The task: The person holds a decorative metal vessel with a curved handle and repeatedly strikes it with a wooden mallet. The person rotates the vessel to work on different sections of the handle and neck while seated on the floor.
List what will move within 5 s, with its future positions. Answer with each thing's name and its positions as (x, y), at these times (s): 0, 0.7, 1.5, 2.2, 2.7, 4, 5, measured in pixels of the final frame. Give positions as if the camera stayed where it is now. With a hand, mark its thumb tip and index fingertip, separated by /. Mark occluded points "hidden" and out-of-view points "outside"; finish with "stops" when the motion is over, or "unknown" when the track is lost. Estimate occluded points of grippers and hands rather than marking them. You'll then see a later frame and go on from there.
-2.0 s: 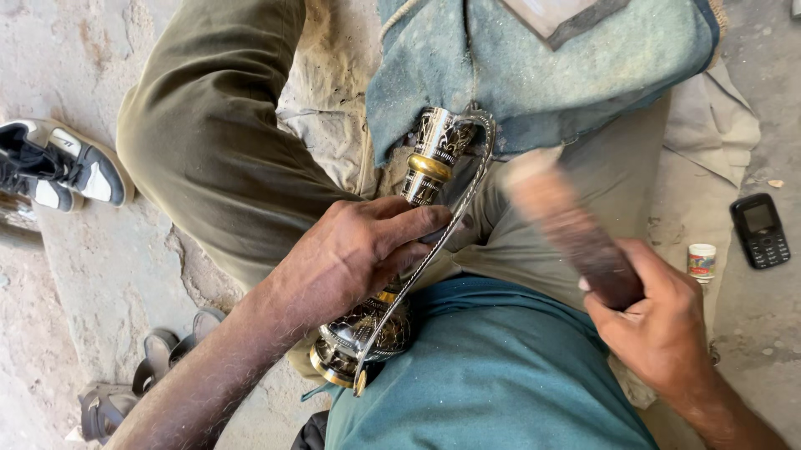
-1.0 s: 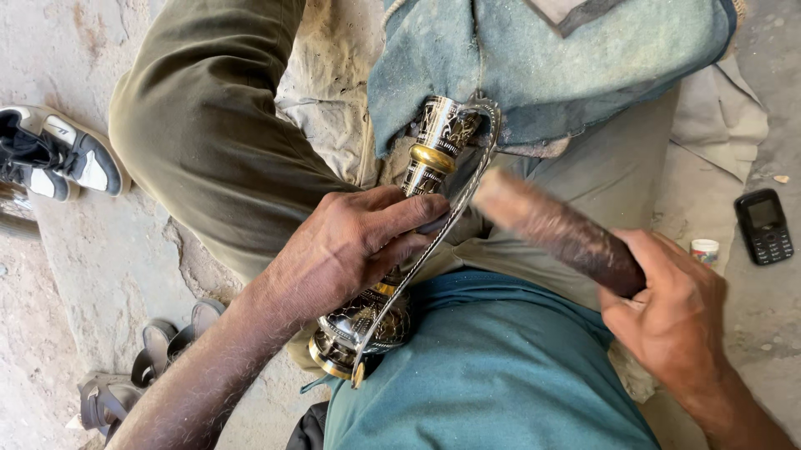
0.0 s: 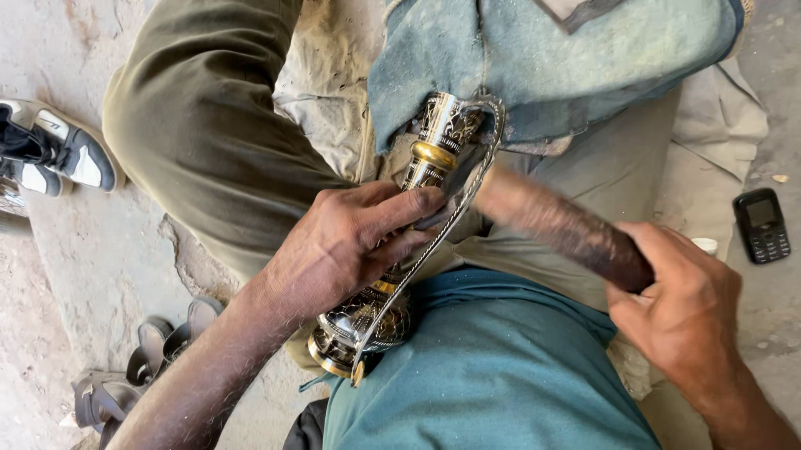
engraved metal ewer with curved handle: (393, 245) (382, 245) (329, 282) (327, 291) (342, 293) (369, 283) (385, 276)
wooden mallet stick: (566, 228) (722, 218) (629, 284) (597, 268) (575, 291) (664, 184) (579, 257)
small steel chisel: (432, 217) (395, 199) (369, 243) (362, 250) (371, 255) (379, 227) (404, 225)
left hand: (428, 237)/(443, 196) (403, 239)/(393, 198) (357, 271)/(374, 224) (355, 279)/(364, 237) (370, 276)/(378, 234) (388, 260)/(380, 227) (407, 250)/(405, 208)
right hand: (610, 282)/(616, 241) (633, 292)/(653, 254) (681, 380)/(699, 341) (628, 385)/(659, 323) (625, 384)/(659, 310) (632, 346)/(673, 234) (620, 352)/(635, 213)

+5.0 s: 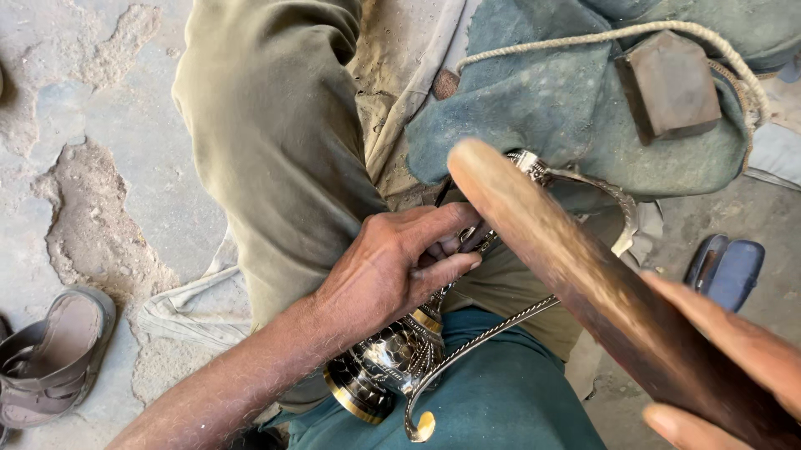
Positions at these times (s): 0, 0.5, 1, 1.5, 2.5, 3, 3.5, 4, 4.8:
engraved metal ewer with curved handle: (438, 290) (441, 291) (448, 286) (448, 285) (492, 310) (492, 316) (508, 318) (479, 300) (462, 304)
wooden mallet stick: (607, 300) (618, 243) (638, 215) (780, 358) (600, 312) (680, 320) (563, 307) (673, 280) (689, 311)
small steel chisel: (476, 236) (485, 228) (490, 225) (493, 224) (521, 299) (522, 309) (538, 285) (475, 239) (509, 257)
left hand: (475, 264)/(481, 218) (479, 263)/(485, 218) (486, 262)/(497, 212) (486, 260)/(496, 206) (520, 319)/(545, 283) (516, 326)/(530, 302) (520, 311)/(540, 285) (486, 282)/(467, 258) (508, 293)/(516, 253)
right hand: (643, 394)/(669, 270) (649, 377)/(644, 260) (649, 341)/(649, 254) (668, 320)/(679, 256) (599, 357)/(626, 324) (618, 352)/(638, 331) (599, 355)/(607, 322) (574, 345)/(598, 314) (571, 347)/(610, 303)

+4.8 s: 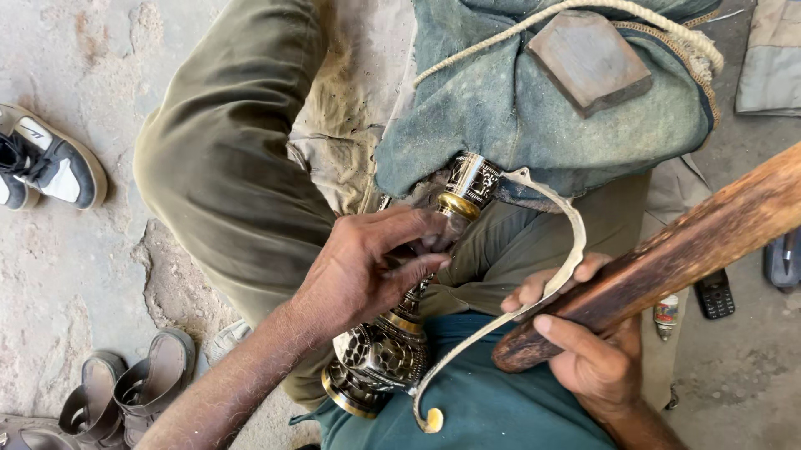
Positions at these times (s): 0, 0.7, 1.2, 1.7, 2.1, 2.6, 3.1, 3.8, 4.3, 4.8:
engraved metal ewer with curved handle: (413, 288) (416, 284) (410, 281) (410, 280) (409, 277) (408, 275) (407, 275) (408, 270) stops
wooden mallet stick: (663, 265) (721, 345) (620, 361) (598, 361) (605, 365) (650, 352) (638, 353) (687, 299) (636, 330) (643, 334)
small steel chisel: (438, 235) (490, 262) (483, 258) (476, 258) (473, 258) (483, 256) (482, 257) (472, 234) stops
left hand: (443, 269)/(444, 230) (468, 268)/(508, 248) (463, 282)/(503, 246) (457, 281)/(489, 243) (459, 280)/(498, 241) (462, 282)/(507, 250) (465, 279)/(511, 250) (460, 260)/(488, 221) (454, 264)/(495, 220) (454, 268)/(493, 228)
right hand: (546, 322)/(577, 270) outside/(644, 390) outside/(665, 416) outside/(650, 409) outside/(655, 403) outside/(683, 398) outside/(676, 403) (673, 436)/(695, 375) (642, 436)/(671, 368) outside/(688, 391)

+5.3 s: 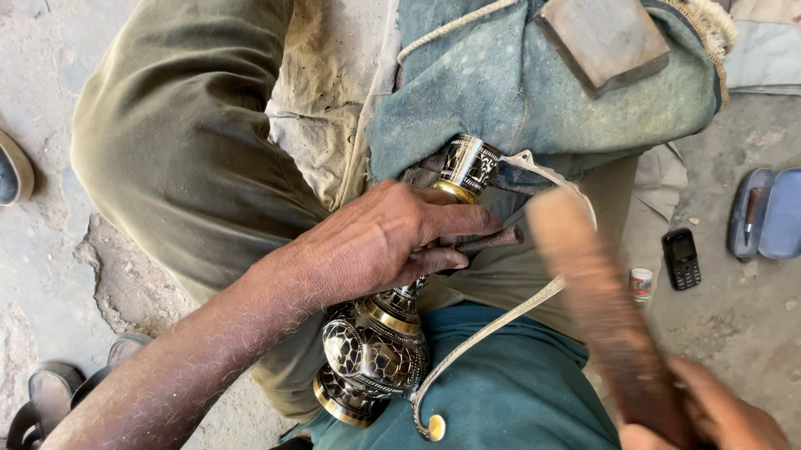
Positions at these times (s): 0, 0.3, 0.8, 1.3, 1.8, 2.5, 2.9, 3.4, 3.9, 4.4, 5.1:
engraved metal ewer with curved handle: (411, 279) (408, 278) (407, 280) (406, 291) (404, 289) (405, 282) (399, 285) (405, 282) (401, 285) (404, 285) (425, 290)
wooden mallet stick: (607, 323) (671, 307) (641, 305) (613, 304) (779, 288) (688, 201) (783, 335) (658, 230) (648, 249) (768, 369) (708, 250)
small steel chisel: (487, 240) (486, 242) (484, 241) (476, 247) (455, 229) (452, 226) (451, 223) (454, 229) (457, 233) (460, 235) (453, 271)
left hand: (469, 271)/(510, 230) (467, 273)/(511, 231) (462, 270)/(498, 225) (471, 279)/(502, 230) (448, 265)/(455, 217) (445, 260)/(450, 211) (455, 261)/(463, 204) (448, 264)/(465, 208) (455, 265)/(476, 209) (451, 266)/(470, 206) (448, 297)/(441, 276)
right hand: (627, 424)/(664, 357) (642, 415)/(674, 357) (656, 420)/(682, 360) (656, 405)/(684, 345) (687, 360)/(718, 309) (689, 317)/(718, 290) (688, 322)/(718, 296) (692, 332)/(712, 278) (689, 330)/(712, 309) (688, 336)/(709, 309) (645, 386)/(663, 344)

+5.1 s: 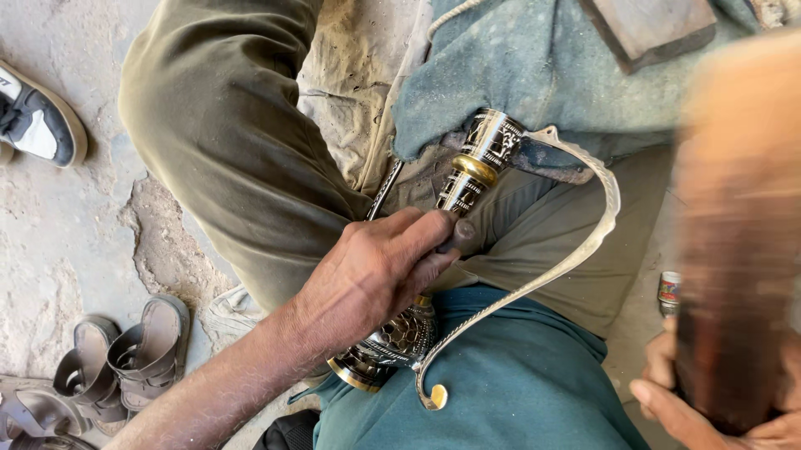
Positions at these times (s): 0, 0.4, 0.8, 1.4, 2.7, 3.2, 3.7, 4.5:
wooden mallet stick: (745, 244) (620, 295) (626, 281) (598, 305) (637, 267) (592, 287) (606, 264) (633, 263)
left hand: (451, 261)/(445, 240) (457, 267)/(465, 228) (457, 268)/(465, 230) (459, 271)/(470, 234) (458, 266)/(467, 229) (452, 266)/(463, 227) (450, 267)/(460, 220) (452, 265)/(465, 219)
right hand: (663, 385)/(686, 343) (650, 371)/(681, 318) (654, 357)/(665, 333) (659, 360)/(673, 334) (659, 344)/(665, 316) (654, 346)/(659, 304) (660, 326)/(673, 294) (651, 335)/(675, 305)

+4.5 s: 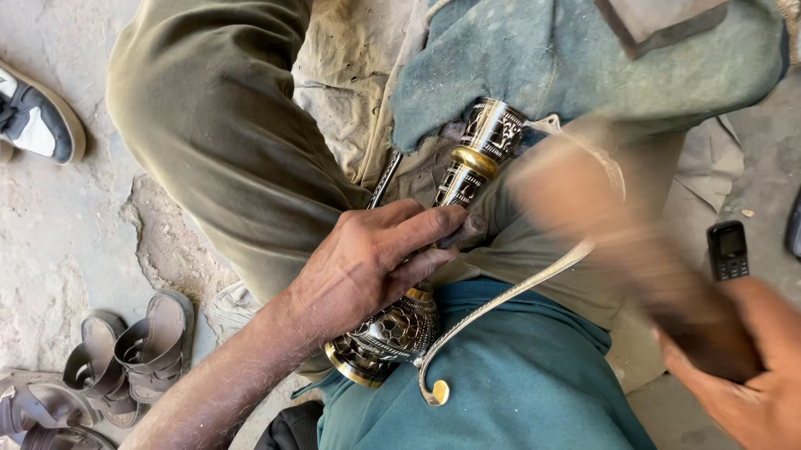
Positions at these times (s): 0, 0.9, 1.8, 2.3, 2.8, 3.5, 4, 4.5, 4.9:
wooden mallet stick: (638, 256) (700, 230) (773, 331) (621, 300) (752, 346) (614, 271) (617, 262) (627, 259) (609, 274)
small steel chisel: (462, 231) (448, 228) (456, 231) (467, 257) (465, 216) (457, 227) (460, 219) (465, 219) (458, 226)
left hand: (451, 262)/(464, 215) (448, 262)/(437, 240) (456, 265)/(452, 232) (441, 281)/(466, 245) (456, 254)/(467, 205) (452, 246)/(462, 204) (449, 244)/(468, 197) (447, 248)/(472, 196) (450, 252)/(473, 198)
right hand: (656, 329)/(681, 299) (652, 332)/(680, 299) (677, 337)/(731, 358) (670, 350)/(699, 336) (674, 359)/(701, 334) (660, 332)/(676, 284) (650, 337)/(660, 293) (652, 339)/(678, 297) (653, 345)/(663, 305)

